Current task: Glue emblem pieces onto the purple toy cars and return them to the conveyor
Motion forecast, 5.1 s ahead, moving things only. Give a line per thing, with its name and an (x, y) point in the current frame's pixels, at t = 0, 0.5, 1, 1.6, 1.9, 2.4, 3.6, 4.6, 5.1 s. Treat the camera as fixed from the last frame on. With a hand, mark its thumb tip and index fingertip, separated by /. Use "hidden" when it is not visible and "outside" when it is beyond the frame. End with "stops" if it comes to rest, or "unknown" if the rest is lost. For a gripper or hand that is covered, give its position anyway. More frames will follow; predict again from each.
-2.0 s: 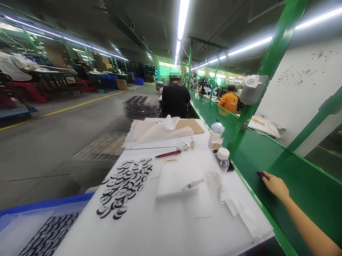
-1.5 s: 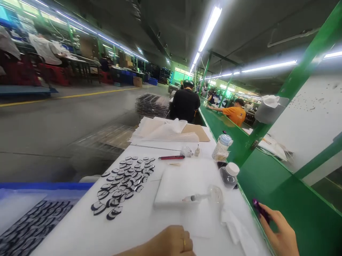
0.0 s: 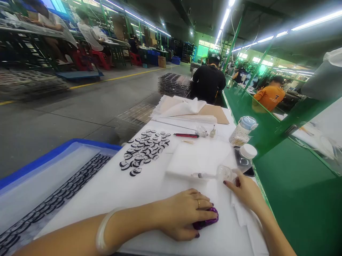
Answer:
purple toy car: (206, 218) (206, 221) (201, 236) (199, 235) (202, 233) (203, 231) (204, 245) outside (193, 168)
glue syringe: (204, 176) (204, 176) (204, 176) (204, 176) (204, 176) (210, 175) (241, 191) (249, 217) (226, 179)
white foam pad: (189, 162) (189, 162) (189, 162) (189, 162) (189, 162) (189, 162) (196, 177) (208, 199) (208, 199)
white tissue: (243, 212) (238, 211) (235, 200) (231, 187) stops
left hand: (196, 239)/(217, 219) (201, 241)/(209, 221) outside/(209, 222) (203, 235)/(195, 210) outside/(203, 219) outside/(205, 219) outside/(211, 229) outside/(207, 241) (195, 182)/(192, 166)
right hand: (226, 181)/(231, 174) (245, 203)/(246, 205) (222, 198)/(216, 198) (214, 217)/(211, 220) (222, 193)/(225, 199) (206, 184)/(204, 170) (222, 190)/(218, 193) (248, 215)/(255, 232) (222, 181)/(222, 194)

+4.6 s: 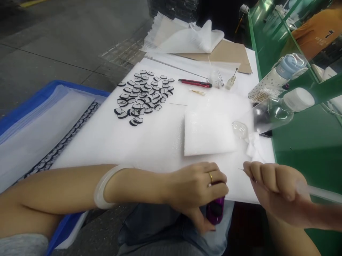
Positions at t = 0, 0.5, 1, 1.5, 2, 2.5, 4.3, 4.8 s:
purple toy car: (215, 206) (206, 123) (219, 172) (218, 174) (220, 172) (220, 173) (230, 169) (230, 170)
glue syringe: (299, 187) (265, 138) (280, 192) (281, 193) (287, 167) (307, 167) hidden (295, 174)
left hand: (218, 222)/(221, 189) (210, 138)/(207, 119) (221, 191)/(226, 164) (220, 189)/(226, 164) (226, 188)/(223, 163) (224, 186)/(226, 162) (236, 184)/(230, 163) (235, 184)/(230, 163)
right hand: (311, 189)/(288, 195) (257, 139)/(247, 154) (291, 207)/(259, 199) (260, 175)/(253, 189) (341, 174)/(277, 186) outside/(300, 183) unknown

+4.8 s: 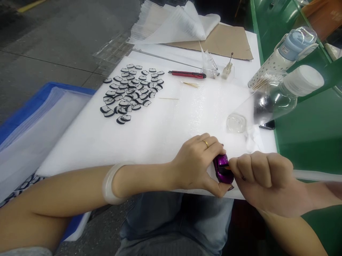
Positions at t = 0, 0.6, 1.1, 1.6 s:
glue syringe: (297, 174) (304, 211) (293, 219) (278, 138)
left hand: (229, 184)/(223, 160) (231, 184)/(223, 159) (234, 186)/(222, 160) (232, 193)/(222, 158)
right hand: (298, 190)/(278, 181) (332, 211)/(285, 215) (276, 206)/(282, 225) (287, 136)/(240, 148)

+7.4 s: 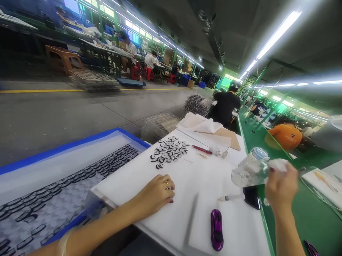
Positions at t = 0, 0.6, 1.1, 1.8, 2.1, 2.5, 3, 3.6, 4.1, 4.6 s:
white tissue: (277, 166) (278, 207) (274, 248) (232, 226) (227, 234) (229, 231) (237, 220) (241, 234) stops
single emblem piece: hidden hidden (182, 196) (221, 226) (220, 227) (221, 227) (209, 226) (223, 233) (221, 234) hidden
left hand: (172, 197)/(171, 199) (179, 200)/(179, 203) (181, 198)/(184, 196) (219, 222)/(224, 222) (222, 224)/(225, 223) (222, 225)/(225, 226) (212, 229)/(211, 222) (220, 238)/(225, 230) (216, 230)/(222, 224) (215, 231)/(221, 224)
right hand: (267, 169)/(276, 163) (301, 196)/(304, 207) (293, 226)/(290, 238) (236, 234)/(229, 228) (233, 247)/(227, 243) (234, 245)/(228, 241) (234, 216)/(228, 220) (227, 228)/(224, 234) (226, 233)/(223, 238) (224, 235)/(223, 242)

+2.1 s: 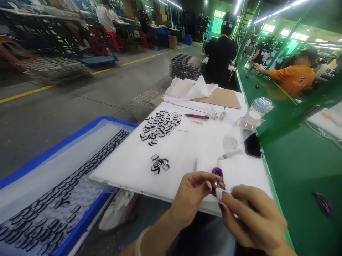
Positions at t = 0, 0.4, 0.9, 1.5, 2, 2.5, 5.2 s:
purple toy car: (324, 203) (324, 203) (324, 203) (324, 203) (324, 203) (324, 203) (303, 198)
white tissue: (220, 193) (222, 190) (235, 173) (241, 183) (240, 184) (240, 184) (261, 178)
single emblem piece: (215, 186) (217, 184) (208, 183) (223, 185) (222, 186) hidden hidden
left hand: (216, 183)/(221, 180) (217, 184)/(222, 182) (211, 185)/(211, 179) (221, 189)/(225, 183) (216, 184)/(223, 178) (216, 184)/(221, 178) (214, 191)/(222, 175)
right hand: (230, 199)/(224, 197) (231, 197)/(224, 195) (234, 170)/(228, 173) (228, 179)/(226, 184) (227, 184)/(225, 188) (225, 185)/(225, 190) (299, 205)/(297, 191)

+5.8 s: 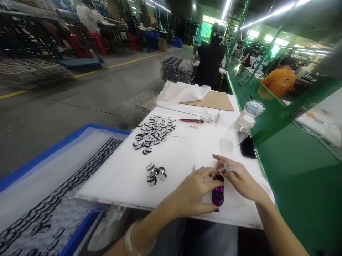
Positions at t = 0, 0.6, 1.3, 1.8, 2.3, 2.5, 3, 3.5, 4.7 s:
glue syringe: (232, 168) (267, 180) (263, 183) (266, 192) (270, 196) (268, 197) (236, 165) (235, 169) (235, 169)
left hand: (217, 210)/(225, 187) (223, 197)/(225, 178) (224, 197)/(224, 178) (224, 198)/(224, 177) (226, 198)/(225, 178) (227, 199)/(225, 178) (225, 202)/(224, 180) (223, 210)/(224, 185) (182, 135)/(183, 138)
right hand: (223, 169)/(220, 174) (291, 172)/(264, 193) (295, 178)/(259, 195) (300, 196)/(258, 199) (252, 190)/(262, 206) (295, 198)/(261, 204) (251, 161)/(234, 165) (301, 164)/(297, 163) (245, 170)/(245, 175)

